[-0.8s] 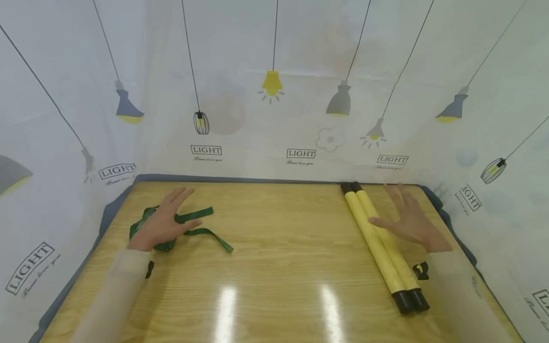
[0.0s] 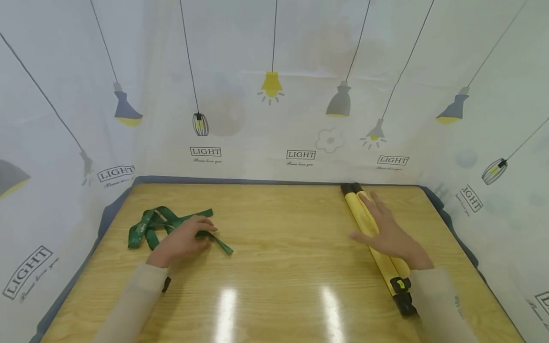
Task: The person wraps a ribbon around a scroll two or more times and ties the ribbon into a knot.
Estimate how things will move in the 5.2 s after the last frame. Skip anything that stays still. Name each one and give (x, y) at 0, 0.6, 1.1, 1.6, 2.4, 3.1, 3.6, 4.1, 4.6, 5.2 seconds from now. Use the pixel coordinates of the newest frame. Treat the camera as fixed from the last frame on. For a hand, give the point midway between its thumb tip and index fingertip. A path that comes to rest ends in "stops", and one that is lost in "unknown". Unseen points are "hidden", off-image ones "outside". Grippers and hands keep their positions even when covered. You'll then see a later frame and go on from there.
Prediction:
green ribbon: (167, 219) (171, 221) (170, 230) (172, 238) (173, 236) (257, 239) (243, 232) (234, 231) (230, 230) (229, 240)
left hand: (217, 233) (225, 237) (244, 234) (265, 238) (276, 243) (253, 238) (233, 232) (214, 231) (196, 227) (194, 234)
right hand: (352, 211) (338, 218) (323, 220) (296, 227) (290, 246) (311, 234) (329, 225) (338, 221) (345, 222) (348, 229)

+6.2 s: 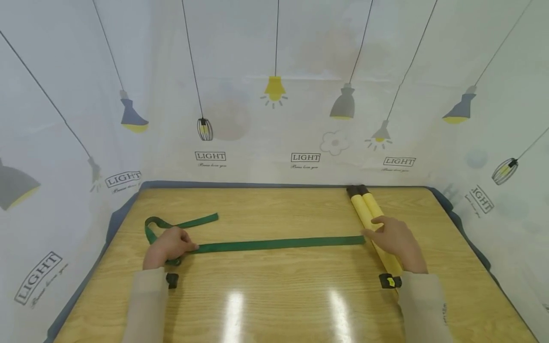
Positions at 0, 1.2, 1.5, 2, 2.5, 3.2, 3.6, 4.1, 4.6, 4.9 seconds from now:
yellow scroll with dark end caps: (388, 247) (386, 246) (385, 243) (371, 239) (341, 236) (288, 246) (274, 250) stops
right hand: (364, 224) (374, 236) (375, 236) (363, 223) (333, 219) (285, 231) (269, 237) (268, 238) (275, 234) (292, 225)

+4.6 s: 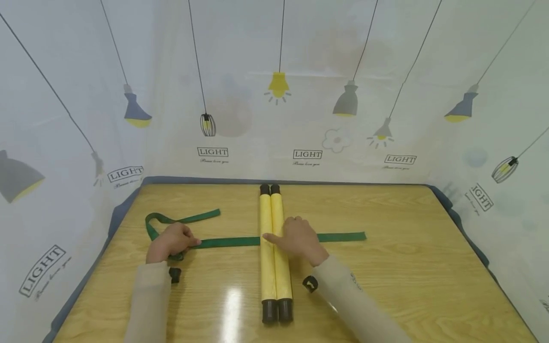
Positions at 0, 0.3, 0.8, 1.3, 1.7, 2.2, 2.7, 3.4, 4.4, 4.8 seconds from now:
green ribbon: (236, 242) (236, 242) (234, 242) (236, 243) (237, 242) (238, 240) (243, 240) (251, 241) stops
left hand: (202, 241) (202, 241) (201, 241) (202, 240) (203, 239) (203, 235) (201, 235) (193, 233) (171, 233) (150, 223)
right hand: (277, 230) (294, 222) (310, 228) (318, 232) (320, 234) (334, 225) (357, 214) (392, 209) (416, 212) (429, 215)

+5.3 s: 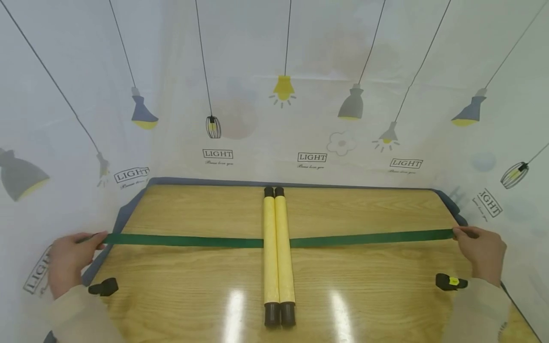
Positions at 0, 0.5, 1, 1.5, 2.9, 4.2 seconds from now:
left hand: (112, 233) (100, 228) (155, 214) (202, 223) (218, 239) (240, 207)
right hand: (452, 226) (460, 233) (445, 221) (392, 215) (356, 240) (331, 206)

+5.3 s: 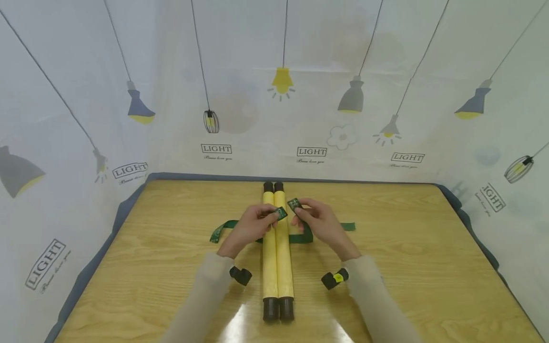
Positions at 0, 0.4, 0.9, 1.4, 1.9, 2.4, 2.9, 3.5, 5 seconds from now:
green ribbon: (293, 238) (283, 213) (282, 219) (282, 222) (280, 224) (282, 220) (282, 217) (277, 219) (277, 230)
left hand: (281, 213) (285, 219) (281, 216) (283, 214) (283, 229) (278, 216) (262, 206) (246, 199) (206, 219)
right hand: (293, 205) (282, 213) (286, 223) (286, 223) (289, 220) (295, 218) (305, 208) (315, 201) (338, 219)

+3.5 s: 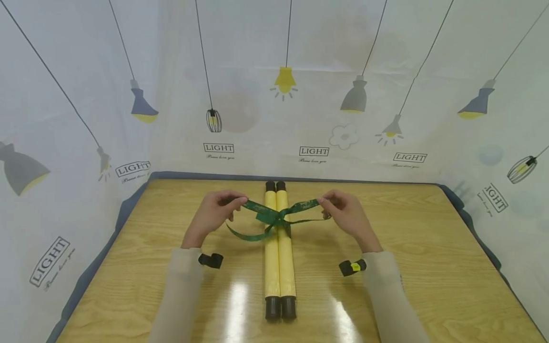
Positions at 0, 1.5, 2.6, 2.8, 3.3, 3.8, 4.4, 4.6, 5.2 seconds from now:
green ribbon: (280, 218) (279, 230) stops
left hand: (249, 199) (209, 218) (199, 219) (192, 220) (174, 219) (178, 218) (220, 218) (232, 224) (253, 231)
right hand: (317, 200) (340, 219) (352, 218) (362, 215) (381, 215) (387, 210) (386, 215) (386, 219) (387, 235)

